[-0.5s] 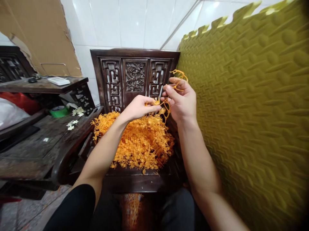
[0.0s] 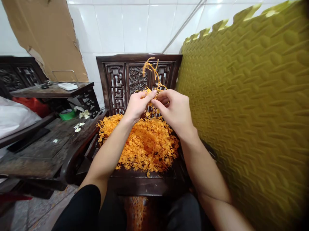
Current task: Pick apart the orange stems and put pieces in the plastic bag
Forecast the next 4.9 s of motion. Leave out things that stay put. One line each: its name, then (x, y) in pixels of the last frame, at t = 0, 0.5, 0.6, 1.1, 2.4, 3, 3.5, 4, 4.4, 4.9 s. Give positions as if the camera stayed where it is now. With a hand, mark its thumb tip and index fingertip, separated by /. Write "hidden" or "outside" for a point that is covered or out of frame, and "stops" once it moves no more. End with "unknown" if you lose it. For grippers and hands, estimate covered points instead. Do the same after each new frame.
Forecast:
orange plastic flower stem: (153, 87) (148, 109) (149, 110) (154, 97) (153, 96) (147, 116) (151, 128) (149, 116) (145, 111) (152, 108)
handful of small orange flower pieces: hidden hidden hidden hidden (129, 94) (142, 110) (92, 79) (133, 104) (137, 100) (142, 103)
left hand: (160, 89)/(148, 101) (158, 103)/(143, 111) (156, 103)/(144, 111) (127, 70)/(132, 88) (140, 90)/(143, 95) (155, 114)/(149, 114) (115, 67)/(113, 85) (153, 106)/(146, 112) (152, 98)/(144, 104) (158, 109)/(152, 107)
right hand: (156, 98)/(156, 100) (155, 111)/(155, 107) (154, 111)/(154, 111) (160, 97)/(161, 100) (155, 100)/(162, 106) (144, 125)/(158, 128) (149, 127)/(160, 133) (153, 114)/(157, 120) (148, 111)/(162, 122) (150, 113)/(159, 119)

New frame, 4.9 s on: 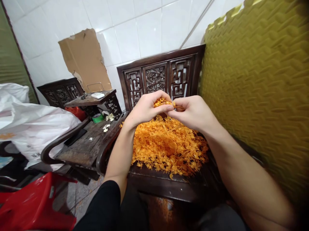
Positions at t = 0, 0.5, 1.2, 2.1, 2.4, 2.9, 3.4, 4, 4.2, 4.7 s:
orange plastic flower stem: (169, 106) (166, 113) (167, 98) (176, 92) (173, 94) (167, 100) (189, 87) (180, 99) (175, 100) (174, 108)
handful of small orange flower pieces: (159, 103) (114, 91) (157, 102) (148, 96) (148, 103) (157, 102) (150, 99) (157, 110) (158, 109) (157, 105)
left hand: (176, 107)/(170, 105) (133, 70)/(134, 81) (175, 101)/(172, 105) (150, 93)/(156, 91) (158, 92)/(162, 98) (167, 103)/(167, 109) (159, 98)/(163, 96) (174, 109)/(169, 115) (174, 110)/(165, 119) (170, 105)/(171, 106)
right hand: (168, 111)/(178, 116) (169, 111)/(169, 113) (170, 90)/(174, 95) (180, 86)/(184, 89) (179, 89)/(181, 92) (161, 100)/(163, 100) (196, 82)/(201, 85) (169, 102)/(174, 105) (174, 92)/(182, 98) (167, 114)/(174, 116)

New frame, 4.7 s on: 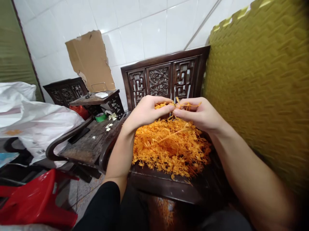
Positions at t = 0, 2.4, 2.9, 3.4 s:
handful of small orange flower pieces: (161, 106) outside hidden hidden
left hand: (174, 106)/(175, 107) (89, 207)/(85, 210) (151, 156)/(148, 148) (159, 143)/(159, 142)

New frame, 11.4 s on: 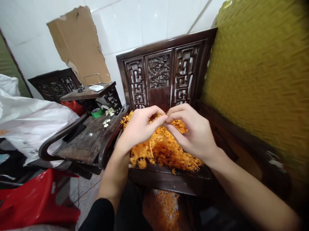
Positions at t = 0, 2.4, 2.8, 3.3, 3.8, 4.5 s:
bushy orange plastic flower sprig: (162, 135) hidden (184, 133) (181, 148) (163, 151) (183, 152)
handful of small orange flower pieces: hidden (152, 108) (171, 115) (169, 118) (162, 113) (153, 106)
left hand: (167, 117)/(166, 120) (155, 102)/(149, 110) (178, 117)/(175, 114) (177, 110)/(168, 115) (169, 115)/(160, 121) (171, 101)/(157, 108)

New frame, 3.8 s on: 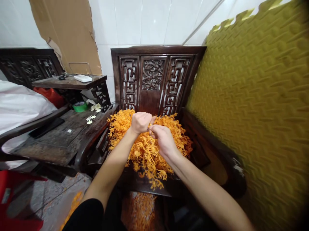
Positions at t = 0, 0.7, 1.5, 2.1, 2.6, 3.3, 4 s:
bushy orange plastic flower sprig: (149, 154) (171, 158) (169, 160) (169, 135) (168, 137) (171, 139) (172, 152)
handful of small orange flower pieces: (153, 115) (145, 107) (144, 121) (153, 122) (154, 124) (149, 115) (133, 102)
left hand: (158, 119)/(149, 123) (163, 105)/(149, 110) (173, 125)/(151, 126) (168, 129)/(161, 125) (168, 129)/(155, 125) (164, 117)/(161, 117) (137, 100)/(137, 104)
right hand: (152, 128)/(153, 135) (168, 124)/(166, 132) (183, 117)/(168, 113) (172, 123)/(177, 114) (163, 125)/(168, 122) (171, 124)/(172, 120) (173, 135)/(175, 137)

